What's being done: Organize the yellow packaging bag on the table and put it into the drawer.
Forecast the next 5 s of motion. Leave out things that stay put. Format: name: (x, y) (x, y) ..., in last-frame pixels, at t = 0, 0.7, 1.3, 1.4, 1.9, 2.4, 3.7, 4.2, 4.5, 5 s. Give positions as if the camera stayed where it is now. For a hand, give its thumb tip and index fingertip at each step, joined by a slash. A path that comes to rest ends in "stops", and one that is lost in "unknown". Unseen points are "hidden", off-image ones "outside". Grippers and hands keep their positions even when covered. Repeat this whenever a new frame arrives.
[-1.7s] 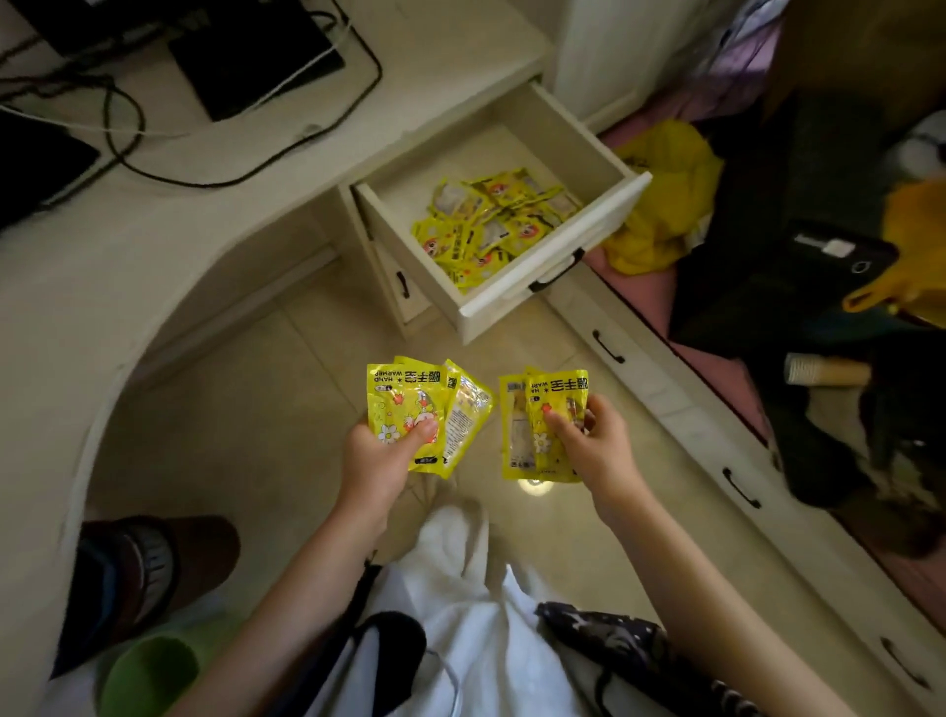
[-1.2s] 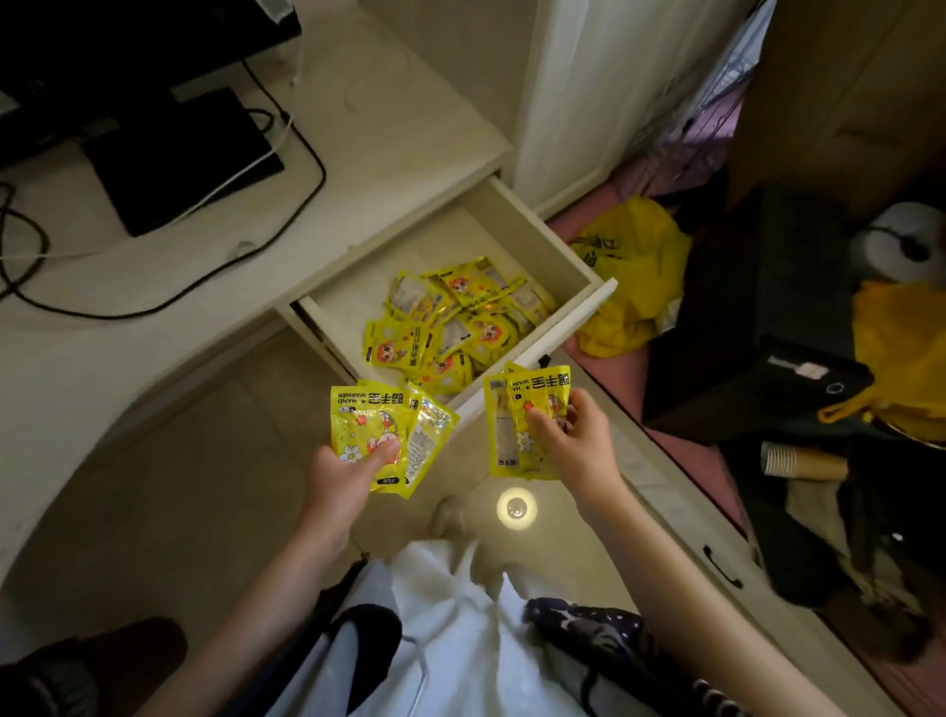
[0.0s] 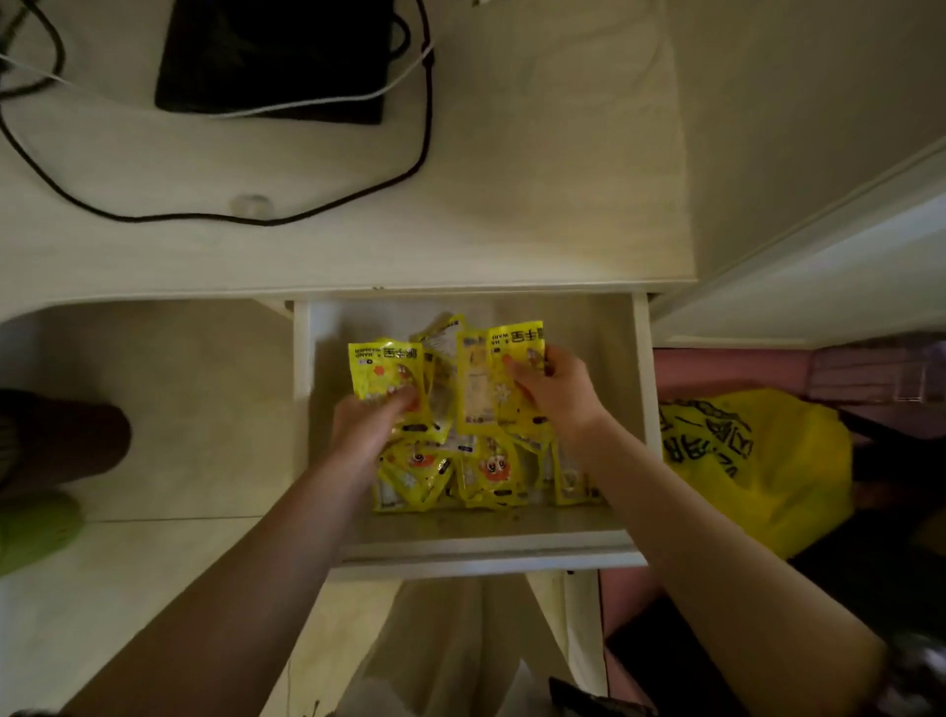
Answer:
bunch of yellow packets: (392, 384) (409, 339) (409, 339) (409, 339) (409, 339) (409, 339) hidden hidden hidden hidden
bunch of yellow packets: (500, 377) (505, 342) (505, 342) (505, 342) (505, 342) (505, 342) hidden hidden hidden hidden
left hand: (425, 386)/(405, 396) (390, 398)/(395, 394) (398, 518)/(398, 508) (365, 546)/(368, 528) outside outside outside outside outside outside
right hand: (507, 361)/(514, 368) (570, 387)/(561, 397) (502, 476)/(494, 457) (464, 494)/(458, 473) (189, 656)/(198, 618) outside outside outside outside outside

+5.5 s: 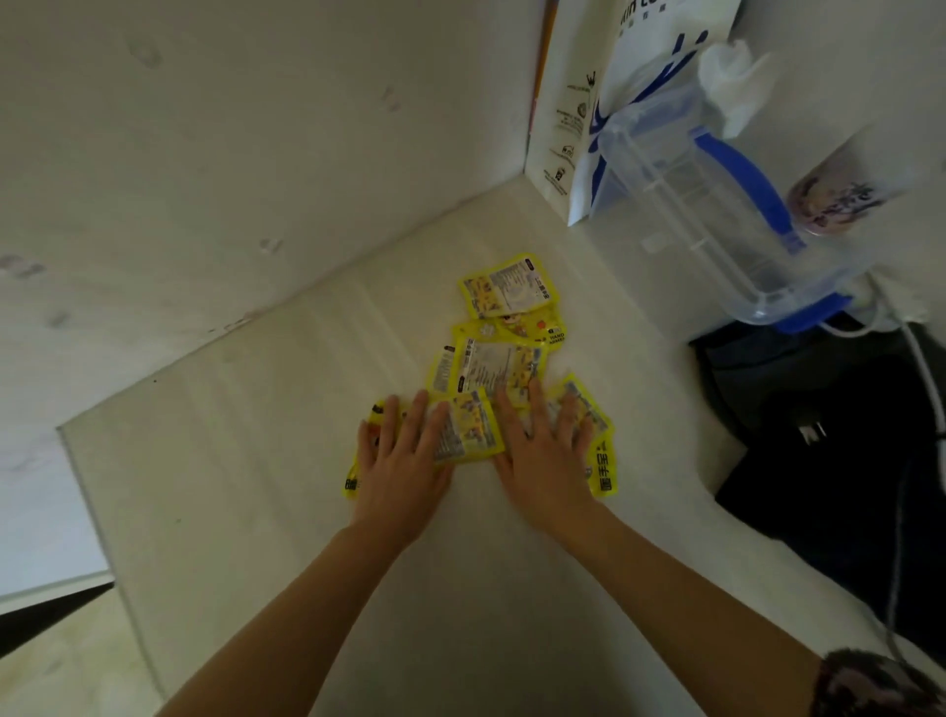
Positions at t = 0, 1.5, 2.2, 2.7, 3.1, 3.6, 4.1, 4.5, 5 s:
bunch of yellow packets: (429, 433) (419, 467) (392, 461) (401, 463) (411, 472) (406, 497) (420, 480) (419, 410) (434, 398)
bunch of yellow packets: (584, 433) (556, 484) (557, 490) (552, 497) (550, 501) (560, 505) (576, 467) (523, 402) (524, 414)
bunch of yellow packets: (500, 370) (517, 423) stops
left hand: (448, 468)/(437, 412) (414, 491)/(399, 475) (381, 457)/(362, 464) (388, 467)/(369, 473) (397, 477)/(379, 475) (393, 500)/(372, 481) (406, 488)/(399, 454) (412, 411)/(393, 394) (429, 399)/(409, 389)
right hand: (490, 442)/(500, 387) (558, 475)/(538, 427) (582, 506)/(580, 452) (543, 534)/(576, 476) (538, 522)/(571, 473) (555, 523)/(575, 496) (568, 486)/(592, 444) (528, 422)/(543, 383) (535, 431)/(544, 388)

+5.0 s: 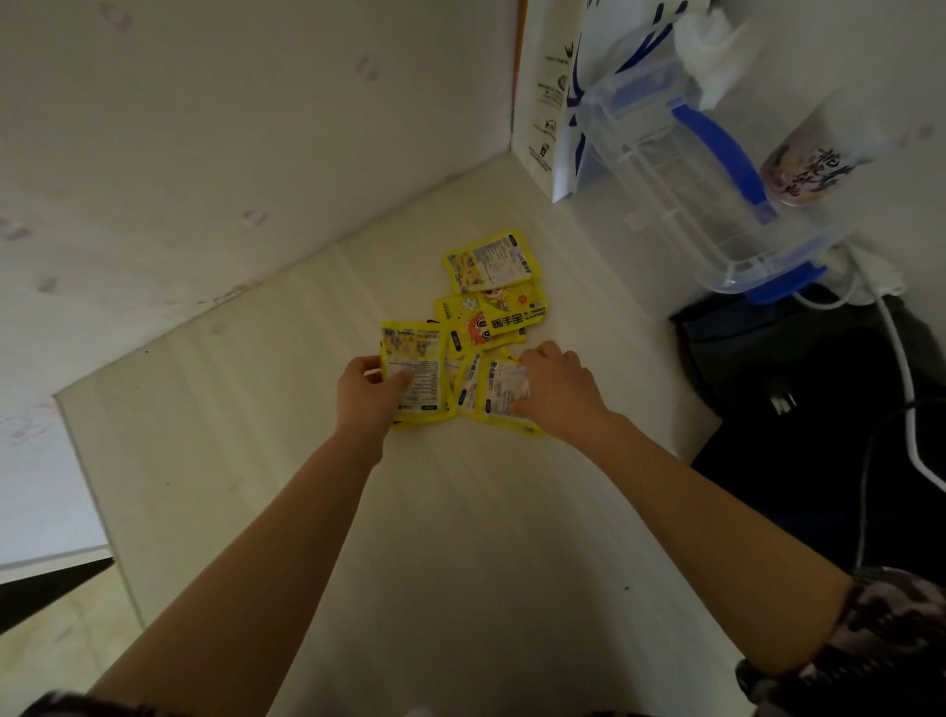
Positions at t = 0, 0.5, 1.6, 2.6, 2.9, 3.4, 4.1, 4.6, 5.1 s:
bunch of yellow packets: (417, 371) (427, 385) (442, 578) outside outside outside outside outside outside
bunch of yellow packets: (507, 389) (520, 383) (523, 628) outside outside outside outside outside outside
left hand: (409, 369)/(391, 361) (425, 385)/(402, 375) (427, 583)/(438, 592) outside outside outside outside outside outside
right hand: (513, 402)/(523, 362) (524, 393)/(550, 370) (525, 624)/(540, 643) outside outside outside outside outside outside

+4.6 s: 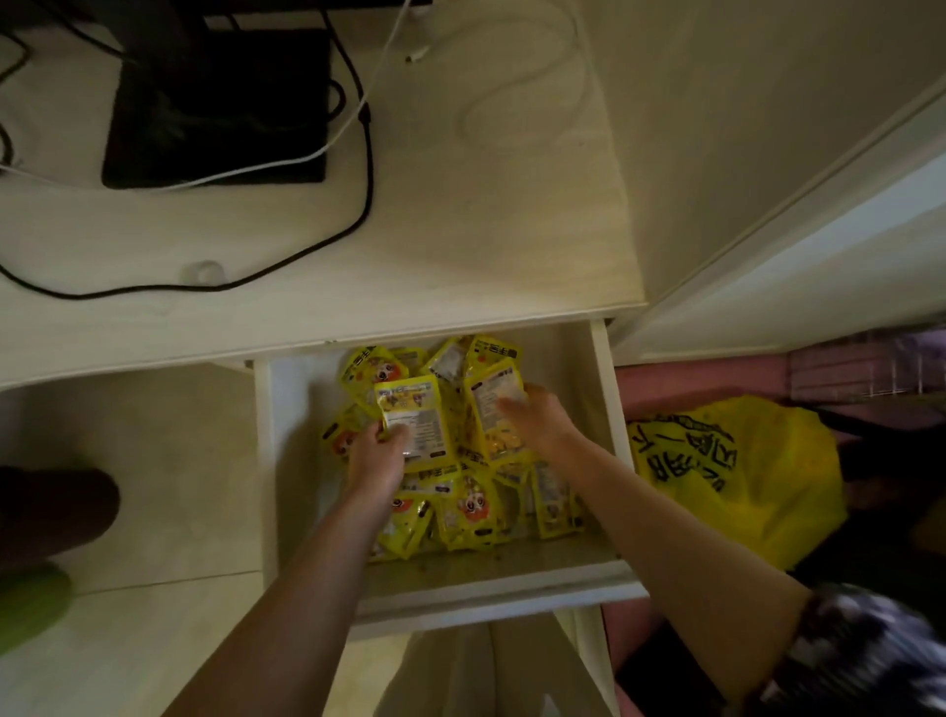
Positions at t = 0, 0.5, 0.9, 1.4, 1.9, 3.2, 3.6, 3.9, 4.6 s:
bunch of yellow packets: (415, 424) (410, 445) (410, 445) (410, 445) (410, 445) hidden hidden hidden hidden
left hand: (404, 422)/(383, 417) (366, 493)/(362, 475) (332, 577)/(329, 553) outside outside outside outside outside outside
right hand: (503, 400)/(509, 392) (554, 458)/(552, 466) (480, 514)/(480, 489) (190, 666)/(200, 627) outside outside outside outside outside

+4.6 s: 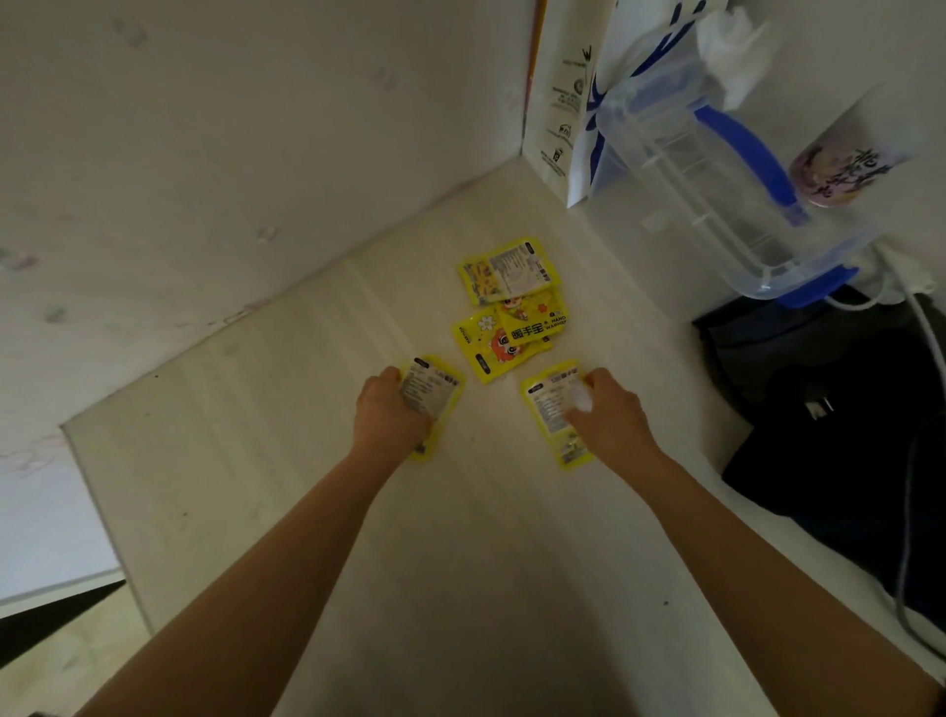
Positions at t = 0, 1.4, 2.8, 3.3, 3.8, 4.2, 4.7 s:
bunch of yellow packets: (429, 399) (508, 350) (442, 364) (448, 451) (455, 638) outside outside
bunch of yellow packets: (562, 412) (522, 249) (543, 331) (556, 440) (585, 669) outside outside
left hand: (420, 417)/(404, 399) (492, 359)/(481, 340) (441, 352)/(428, 342) (452, 444)/(442, 426) (466, 648)/(458, 618) outside outside
right hand: (567, 409)/(582, 391) (531, 243)/(545, 237) (556, 322)/(555, 314) (576, 433)/(575, 420) (607, 684)/(615, 665) outside outside

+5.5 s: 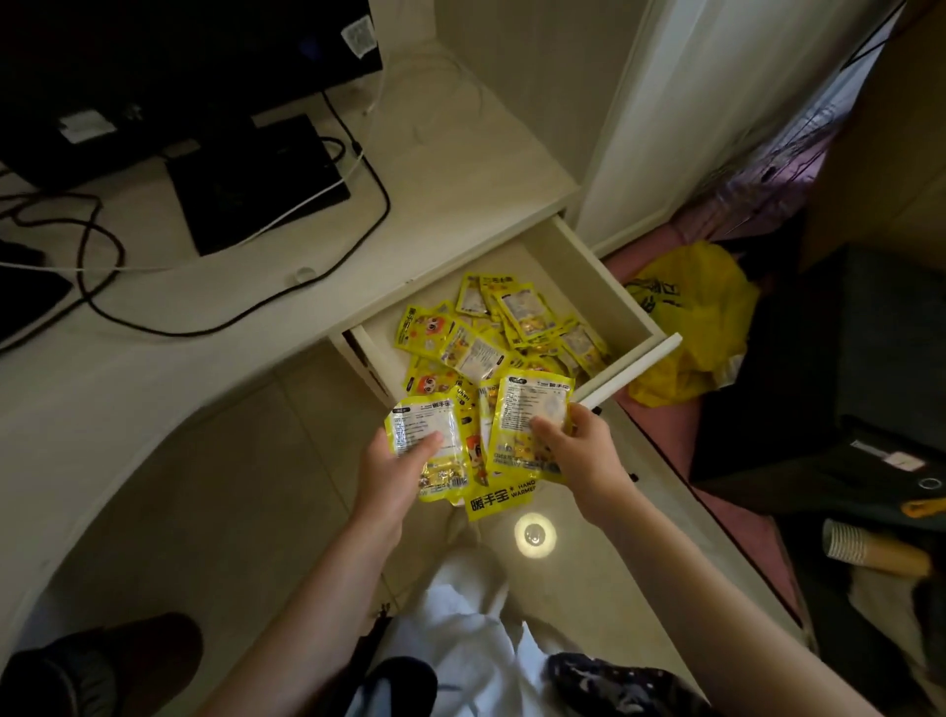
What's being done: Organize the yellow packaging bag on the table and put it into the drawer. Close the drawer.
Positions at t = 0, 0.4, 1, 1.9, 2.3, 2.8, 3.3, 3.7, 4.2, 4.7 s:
white wooden drawer with black handle: (510, 347) (510, 347) (510, 347) (510, 347) (510, 347) (510, 347) (509, 349) (498, 338) (478, 314) (464, 301)
bunch of yellow packets: (432, 445) (463, 359) (490, 347) (464, 306) (464, 306) (464, 306) (464, 306) (464, 306) hidden hidden
bunch of yellow packets: (526, 430) (542, 345) (544, 310) (511, 285) (511, 285) (511, 285) (511, 285) (511, 285) hidden hidden
left hand: (442, 433)/(426, 421) (477, 349)/(439, 352) (490, 342)/(451, 362) (449, 370)/(434, 367) (472, 411)/(468, 403) (501, 467)/(516, 477) (494, 453)/(497, 458) (472, 420)/(479, 423) (433, 358)/(434, 360) (407, 322)/(412, 321)
right hand: (533, 417)/(537, 409) (546, 338)/(552, 337) (540, 302)/(536, 305) (559, 293)/(547, 295) (591, 326)/(582, 327) (643, 363)/(641, 371) (635, 360)/(632, 361) (610, 337)/(609, 339) (570, 280)/(574, 282) (536, 246)/(538, 248)

